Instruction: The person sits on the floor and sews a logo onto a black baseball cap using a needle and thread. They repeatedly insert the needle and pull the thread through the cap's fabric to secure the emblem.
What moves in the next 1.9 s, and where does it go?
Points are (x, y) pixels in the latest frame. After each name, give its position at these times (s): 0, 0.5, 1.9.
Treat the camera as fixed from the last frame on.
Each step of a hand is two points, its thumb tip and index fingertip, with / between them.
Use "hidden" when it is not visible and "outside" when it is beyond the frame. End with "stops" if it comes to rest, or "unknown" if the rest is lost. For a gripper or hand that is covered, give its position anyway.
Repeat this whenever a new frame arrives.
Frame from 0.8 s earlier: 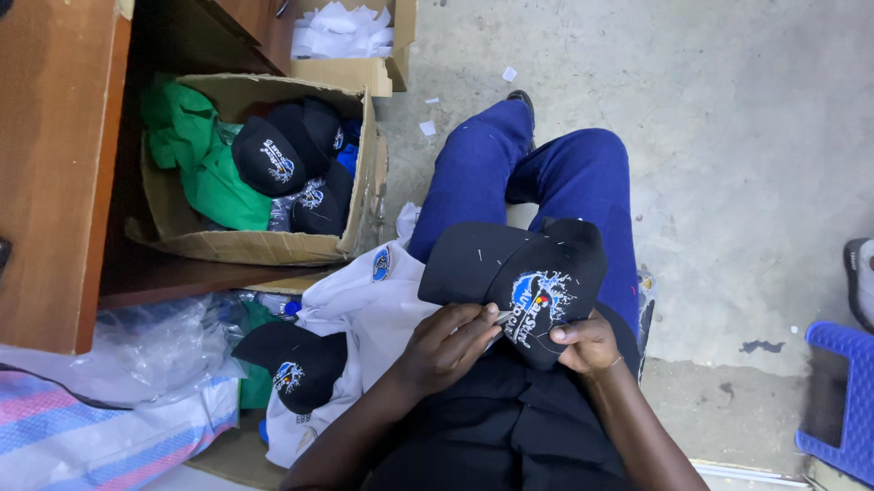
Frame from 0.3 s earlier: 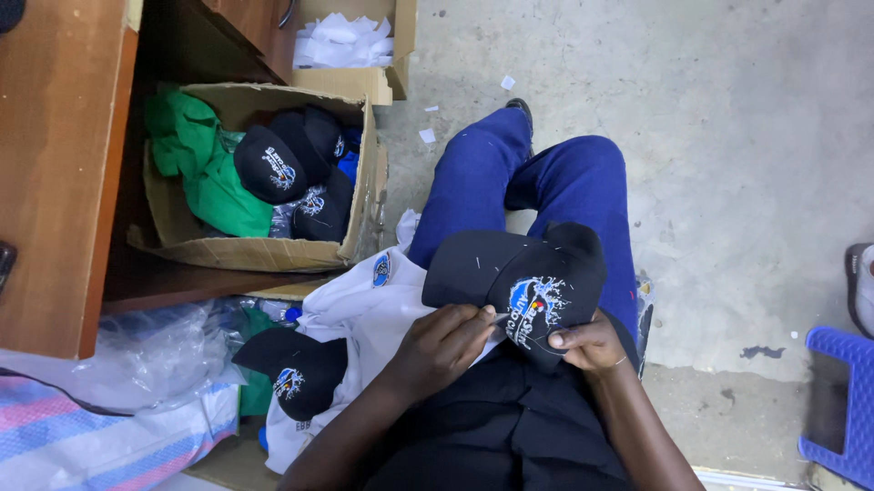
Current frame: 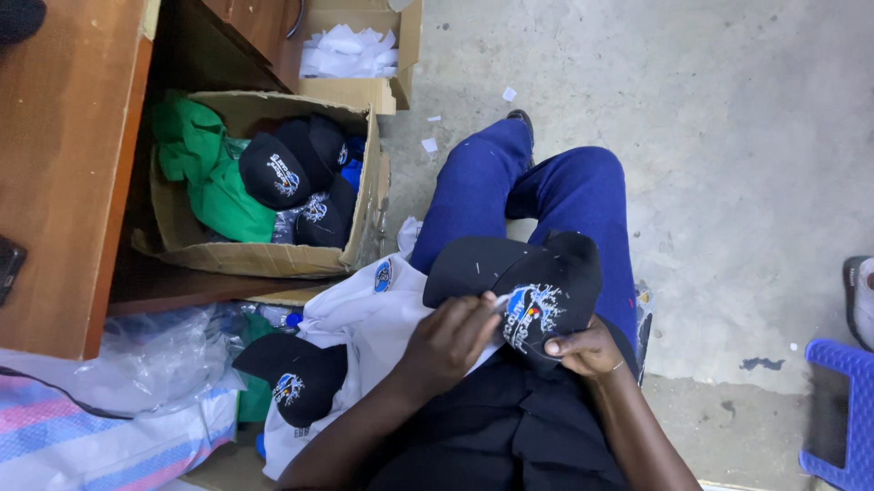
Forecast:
black baseball cap with embroidered logo: (519, 291) (505, 287) (481, 257)
left hand: (499, 326)/(501, 307) (411, 250)/(425, 239) (416, 261)/(426, 258)
right hand: (547, 353)/(536, 316) (559, 330)/(535, 277) (565, 207)/(562, 155)

